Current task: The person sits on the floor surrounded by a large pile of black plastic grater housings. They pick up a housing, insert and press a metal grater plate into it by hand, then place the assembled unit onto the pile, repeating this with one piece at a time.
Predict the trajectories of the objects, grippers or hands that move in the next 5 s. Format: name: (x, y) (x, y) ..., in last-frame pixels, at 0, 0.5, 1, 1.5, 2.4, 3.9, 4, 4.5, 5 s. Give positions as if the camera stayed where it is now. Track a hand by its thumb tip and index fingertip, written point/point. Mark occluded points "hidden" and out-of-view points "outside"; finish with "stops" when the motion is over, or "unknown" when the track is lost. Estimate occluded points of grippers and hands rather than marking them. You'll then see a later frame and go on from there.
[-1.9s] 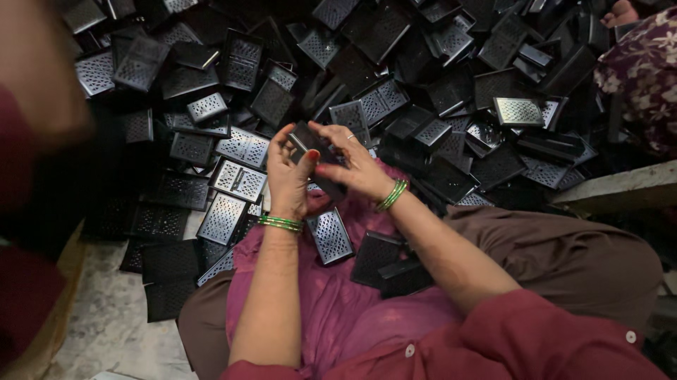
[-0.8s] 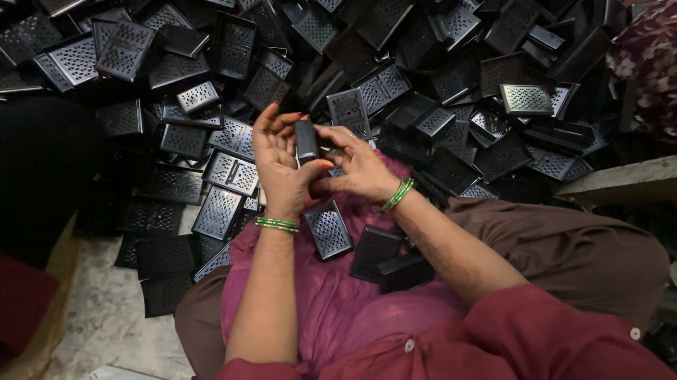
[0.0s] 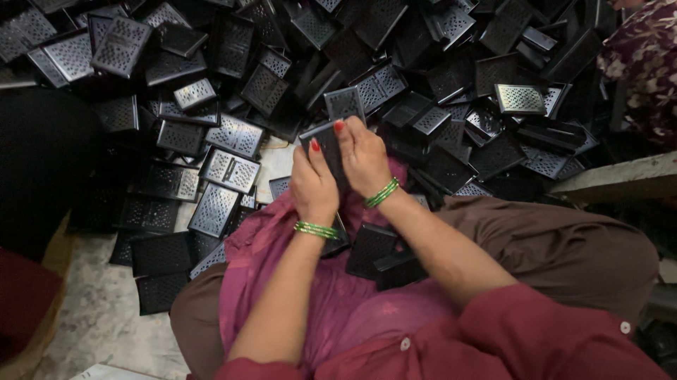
black perforated plastic case: (326, 151) (398, 233) stops
black perforated plastic housing: hidden hidden (291, 68) (320, 142) (350, 150) (395, 133) (398, 124) (379, 129) (420, 230)
left hand: (316, 143)/(312, 146) (220, 107)/(244, 111) (254, 105)/(277, 115) (268, 115)/(298, 122) (298, 119)/(338, 129) (360, 114)/(377, 118) (372, 116)/(374, 118) (338, 115)/(340, 122) (298, 172)/(261, 145)
right hand: (339, 123)/(346, 136) (320, 181)/(320, 172) (313, 116)/(313, 105) (350, 149)/(334, 133) (363, 180)/(365, 164) (373, 149)/(379, 113) (378, 143)/(391, 105) (378, 128)/(385, 123) (356, 129)/(353, 111)

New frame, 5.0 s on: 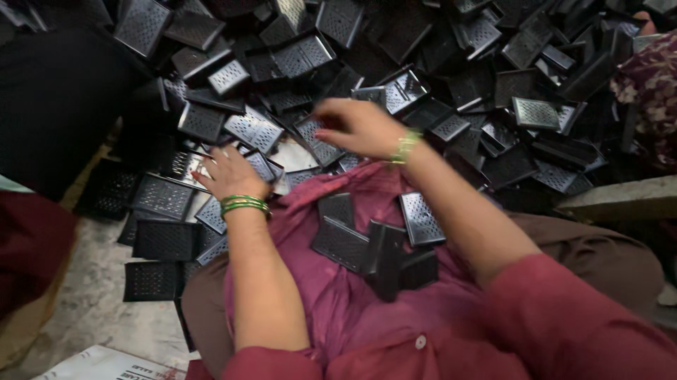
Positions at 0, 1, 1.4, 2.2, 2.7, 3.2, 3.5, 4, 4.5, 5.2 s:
black perforated plastic housing: hidden (201, 98) (294, 76) (319, 129) (311, 129) (311, 126) (317, 122) (315, 124) (315, 143) (365, 260)
black perforated plastic tray: (257, 169) (244, 165) (294, 134) (306, 133) (304, 134) (304, 131) hidden hidden hidden hidden
left hand: (266, 177)/(229, 147) (277, 184)/(269, 167) (298, 158)/(265, 117) (293, 117)/(288, 93) (285, 109)/(290, 94) (289, 107)/(292, 92) (314, 112)/(308, 112) (290, 109)/(296, 127) (281, 107)/(289, 124) (329, 151)/(316, 151)
right hand: (323, 138)/(322, 120) (214, 130)/(215, 94) (316, 106)/(299, 74) (333, 154)/(329, 116) (316, 159)/(320, 121) (316, 157)/(322, 121) (322, 150)/(337, 123) (325, 132)/(338, 132) (325, 159)/(335, 148) (444, 26)/(490, 7)

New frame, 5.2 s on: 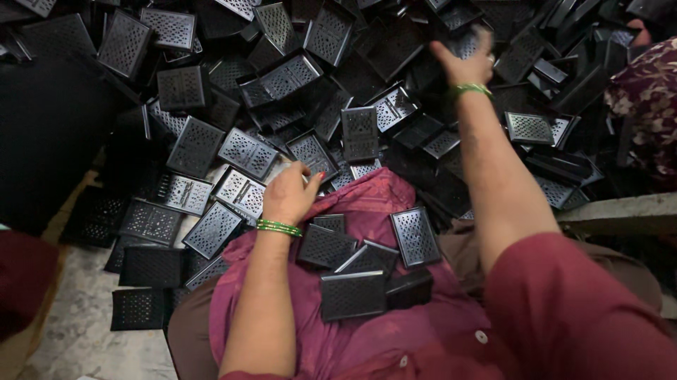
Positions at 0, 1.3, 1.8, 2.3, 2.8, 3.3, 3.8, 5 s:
black perforated plastic housing: (284, 172) (265, 166) (290, 173) (288, 163) (289, 161) (298, 159) (300, 162) (414, 240)
black perforated plastic tray: hidden (395, 93) (311, 132) (304, 146) (300, 151) (306, 151) (307, 154) hidden
left hand: (320, 177)/(307, 177) (257, 135)/(269, 136) (270, 140)/(299, 132) (282, 150)/(284, 115) (271, 157)/(282, 118) (264, 147)/(285, 117) (263, 151)/(287, 122) (317, 161)/(304, 166)
right hand: (433, 47)/(479, 27) (394, 99)/(388, 84) (310, 135)/(320, 106) (294, 163)/(305, 121) (290, 167)/(298, 117) (294, 172)/(301, 115) (293, 178)/(302, 120) (403, 191)/(408, 191)

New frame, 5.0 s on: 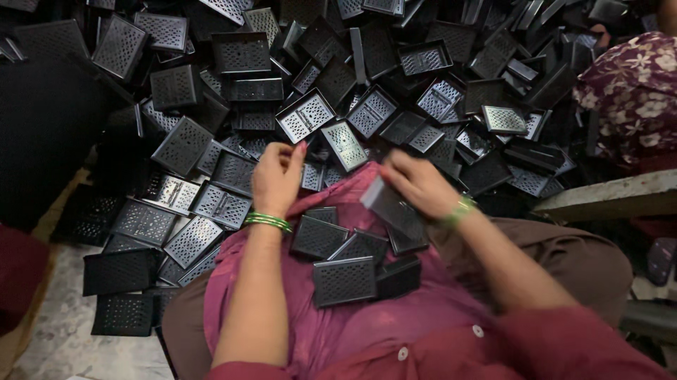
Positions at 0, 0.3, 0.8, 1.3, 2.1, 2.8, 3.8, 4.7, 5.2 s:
black perforated plastic housing: (394, 208) (439, 271) (439, 271) (439, 271) (439, 271) hidden hidden hidden hidden
black perforated plastic housing: hidden (307, 174) (302, 163) (314, 145) (307, 129) (293, 132) (314, 139) (328, 168) (426, 285)
black perforated plastic tray: hidden (485, 93) (485, 93) (485, 93) (477, 101) (304, 129) hidden hidden hidden
left hand: (303, 149)/(290, 155) (314, 192)/(292, 163) (295, 171)/(294, 170) (297, 139)/(292, 129) (271, 128)/(295, 117) (283, 133)/(280, 107) (301, 143)/(299, 140) (305, 141)/(306, 154) (312, 201)/(299, 177)
right hand: (384, 172)/(389, 174) (400, 236)/(410, 225) (302, 137)/(301, 112) (321, 174)/(316, 160) (458, 127)/(483, 91) (290, 129)/(304, 109) (322, 130)/(320, 118) (342, 139)/(336, 138) (429, 241)/(424, 234)

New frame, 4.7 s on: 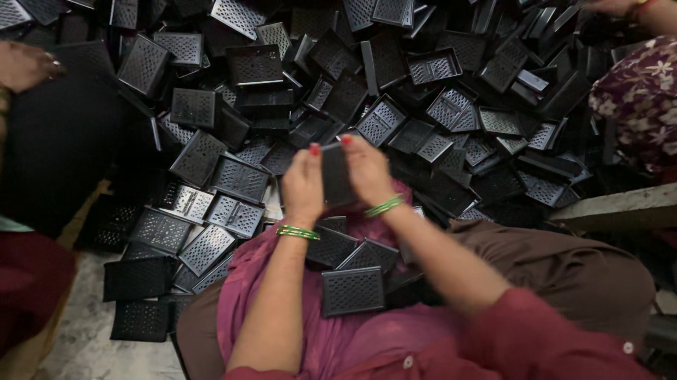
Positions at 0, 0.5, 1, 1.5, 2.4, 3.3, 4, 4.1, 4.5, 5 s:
black perforated plastic housing: (334, 174) (429, 294) stops
black perforated plastic housing: hidden hidden hidden (311, 188) (303, 157) (283, 165) (282, 161) (288, 162) (298, 165) (302, 163)
black perforated plastic tray: hidden hidden hidden hidden hidden hidden (384, 61) (333, 115) (315, 149) (320, 152)
left hand: (315, 147)/(316, 160) (322, 206)/(310, 182) (293, 182)/(292, 177) (292, 177)/(286, 177) (307, 160)/(302, 156) (280, 151)/(272, 153) (282, 148)/(284, 150) (277, 148)/(290, 148) (296, 155)/(308, 145) (289, 154)/(314, 138)
right hand: (351, 145)/(345, 143) (439, 247)/(433, 240) (387, 133)/(374, 116) (389, 156)/(385, 140) (333, 158)/(337, 155) (402, 69)/(419, 47) (388, 78)/(400, 56) (357, 137)/(357, 105) (316, 177)/(324, 146) (320, 178)/(323, 142)

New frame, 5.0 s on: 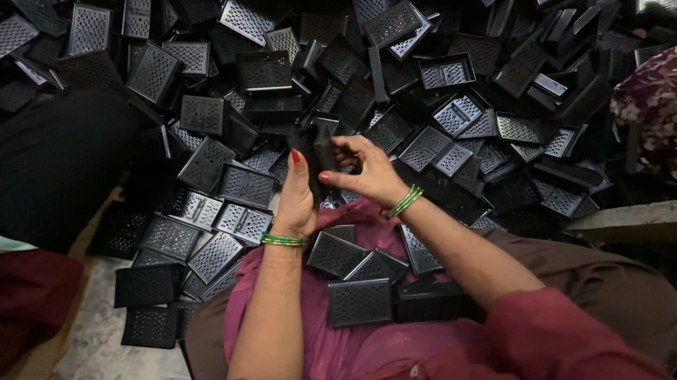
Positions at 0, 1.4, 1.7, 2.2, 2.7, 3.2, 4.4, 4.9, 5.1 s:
black perforated plastic housing: (308, 164) (328, 157) (340, 171) (377, 190) (398, 242) (398, 240) (398, 240) (398, 240) hidden
black perforated plastic housing: hidden hidden hidden hidden hidden hidden (295, 139) (221, 165) (217, 167)
left hand: (294, 155)/(320, 139) (316, 161)/(318, 154) (322, 160)/(324, 161) (346, 172)/(345, 192) (363, 195)/(353, 193) (339, 176)/(317, 147) (265, 147)/(247, 136) (173, 151)/(203, 136) (168, 153)/(201, 135)
right hand: (326, 179)/(329, 143) (324, 178)/(345, 145) (344, 142)/(354, 154) (376, 172)/(382, 172) (384, 228)/(389, 217) (384, 215)/(395, 205) (341, 184)/(352, 148) (295, 173)/(294, 147) (281, 192)/(264, 156)

